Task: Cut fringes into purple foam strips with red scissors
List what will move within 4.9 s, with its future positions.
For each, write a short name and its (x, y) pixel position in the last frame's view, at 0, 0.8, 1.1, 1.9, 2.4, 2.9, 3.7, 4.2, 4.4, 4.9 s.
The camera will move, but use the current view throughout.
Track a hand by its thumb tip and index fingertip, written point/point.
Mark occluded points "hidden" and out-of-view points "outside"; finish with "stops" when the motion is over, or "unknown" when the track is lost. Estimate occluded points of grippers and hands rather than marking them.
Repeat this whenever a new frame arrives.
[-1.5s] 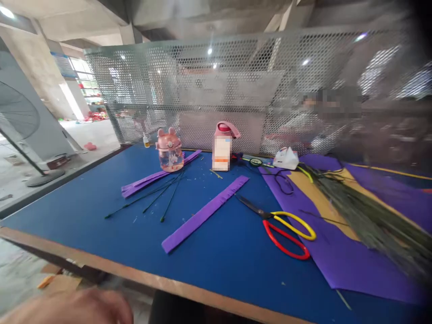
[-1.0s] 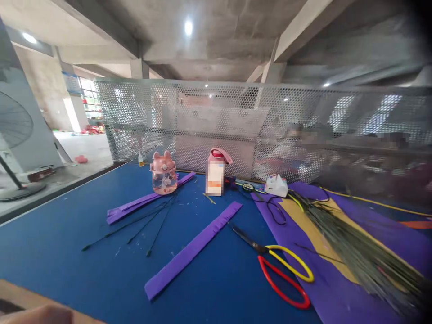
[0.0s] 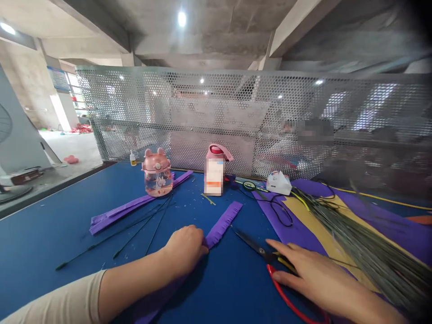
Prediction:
purple foam strip with fringed edge: (210, 241) (211, 259) (207, 274) (212, 276) (214, 282) (208, 281) (207, 277) (212, 286) stops
scissors with red and yellow handles: (273, 263) (281, 266) (276, 267) (265, 270) (269, 278) (266, 277) (272, 276) (269, 283) (269, 283) (270, 286)
left hand: (205, 247)/(202, 248) (215, 226)/(213, 229) (223, 237)/(222, 246) (226, 244)/(226, 254) (228, 247)/(229, 260) (221, 238)/(215, 244) (225, 243)/(223, 254) (230, 250)/(233, 260) stops
right hand: (282, 271)/(269, 243) (268, 278)/(263, 260) unknown

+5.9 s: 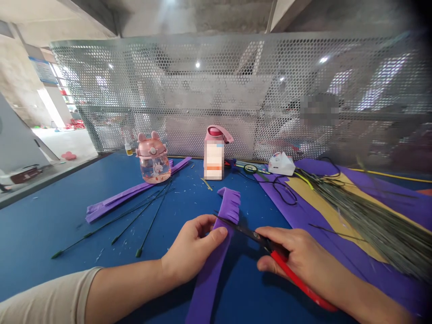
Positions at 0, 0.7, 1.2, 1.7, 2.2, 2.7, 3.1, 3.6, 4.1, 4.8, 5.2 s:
purple foam strip with fringed edge: (217, 257) (216, 259) (218, 263) (218, 262) (218, 260) (224, 218) (225, 211) (230, 224) (230, 223) (228, 218) (222, 216)
scissors with red and yellow handles: (274, 253) (273, 254) (275, 261) (275, 257) (275, 254) (279, 256) (275, 253) (278, 263) (278, 263) (273, 258) (271, 258)
left hand: (232, 229)/(233, 234) (227, 227)/(234, 244) (231, 233)/(238, 248) (230, 232)/(235, 250) (235, 240)/(232, 249) (231, 226)/(231, 242) (232, 221)/(235, 233) (236, 233)/(237, 244) (234, 235)/(235, 249) (231, 234)/(234, 247) (228, 227)/(232, 238)
right hand: (254, 261)/(263, 257) (255, 279)/(253, 244) (251, 281)/(252, 257) (254, 278)/(262, 261) (255, 267)/(265, 260) (267, 293)/(258, 260) (260, 254)/(244, 233) (258, 295)/(248, 252) (254, 282)/(255, 263) (253, 271)/(254, 259) (255, 290)/(248, 246)

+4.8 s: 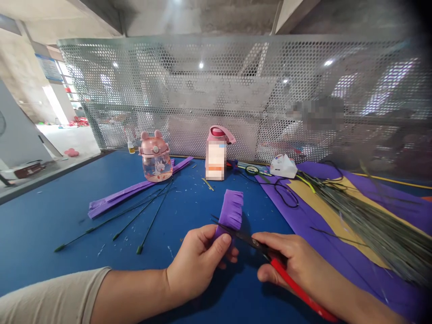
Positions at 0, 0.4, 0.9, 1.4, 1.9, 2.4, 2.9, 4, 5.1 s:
purple foam strip with fringed edge: (229, 218) (224, 215) (228, 220) (228, 218) (230, 210) (201, 194) (219, 200) (206, 193) (212, 195)
scissors with red and yellow handles: (273, 259) (272, 259) (275, 264) (275, 262) (274, 256) (281, 243) (269, 248) (266, 208) (264, 235)
left hand: (232, 233)/(234, 247) (229, 227)/(233, 238) (232, 234)/(237, 246) (231, 233)/(236, 247) (228, 228)/(234, 235) (209, 205)/(212, 212) (222, 214)/(224, 224) (212, 202)/(211, 209) (217, 208)/(215, 216)
right hand: (253, 271)/(254, 260) (255, 290)/(248, 246) (252, 284)/(251, 258) (252, 272)/(254, 262) (252, 268)/(264, 265) (266, 260)/(259, 236) (250, 253)/(250, 239) (257, 213)/(246, 193) (246, 251)/(246, 228)

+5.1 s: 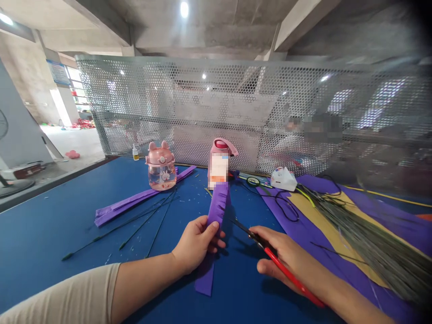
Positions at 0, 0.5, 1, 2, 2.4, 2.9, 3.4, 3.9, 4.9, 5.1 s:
purple foam strip with fringed edge: (217, 207) (217, 207) (226, 213) (228, 216) (228, 213) (221, 211) (227, 216) (227, 214) stops
scissors with red and yellow handles: (268, 249) (275, 246) (265, 259) (265, 261) (265, 257) (264, 258) (261, 263) stops
left hand: (223, 221)/(220, 229) (223, 220)/(221, 229) (230, 231)/(229, 240) (232, 237)/(231, 246) (231, 235)/(230, 246) (228, 231)/(228, 238) (234, 240)/(234, 246) (232, 238)/(233, 247) (228, 230)/(226, 239) (230, 233)/(229, 242)
right hand: (251, 265)/(250, 242) (263, 261)/(261, 243) (249, 286)/(243, 251) (245, 271)/(247, 259) (246, 264)/(248, 259) (249, 286)/(241, 244) (243, 285)/(238, 250) (243, 275)/(245, 260) (249, 287)/(246, 249) (245, 287)/(244, 252)

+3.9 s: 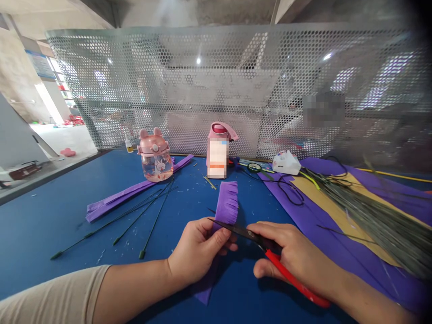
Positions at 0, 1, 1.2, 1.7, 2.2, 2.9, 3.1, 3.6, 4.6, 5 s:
purple foam strip with fringed edge: (227, 202) (224, 198) (227, 200) (227, 200) (228, 202) (228, 199) (224, 193) (219, 200) (216, 190) (214, 203)
scissors with red and yellow handles: (268, 252) (268, 248) (268, 250) (270, 250) (270, 250) (273, 247) (277, 238) (293, 238) (317, 221) (302, 237)
left hand: (234, 228)/(235, 237) (229, 219)/(228, 228) (232, 223)/(230, 232) (232, 223)/(232, 234) (233, 225)/(233, 236) (234, 225)/(233, 237) (230, 218)/(230, 229) (224, 212)/(224, 223) (223, 210)/(225, 210) (224, 210)/(220, 222)
right hand: (247, 266)/(249, 249) (254, 278)/(249, 238) (250, 279)/(247, 241) (252, 281)/(249, 243) (249, 265)/(252, 248) (253, 258)/(253, 244) (263, 269)/(255, 229) (292, 268)/(271, 241) (317, 244)/(279, 204) (304, 257)/(265, 223)

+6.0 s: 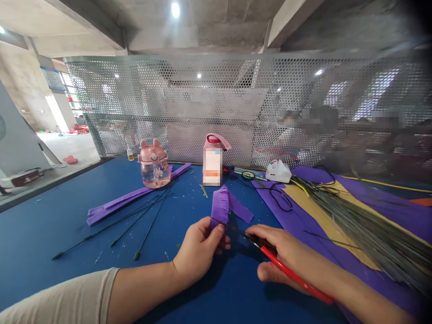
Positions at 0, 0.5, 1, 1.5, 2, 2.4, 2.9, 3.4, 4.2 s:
left hand: (228, 223)/(226, 232) (230, 229)/(229, 240) (229, 229)/(230, 241) (229, 230)/(229, 241) (228, 223)/(227, 233) (229, 228)/(230, 237) (230, 229)/(231, 239) (231, 228)/(230, 236) (230, 227)/(230, 239)
right hand: (251, 275)/(245, 245) (255, 287)/(245, 246) (246, 266)/(247, 252) (246, 259)/(250, 254) (251, 276)/(245, 238) (252, 284)/(240, 241) (246, 264)/(248, 252) (248, 256)/(255, 253) (249, 273)/(245, 243)

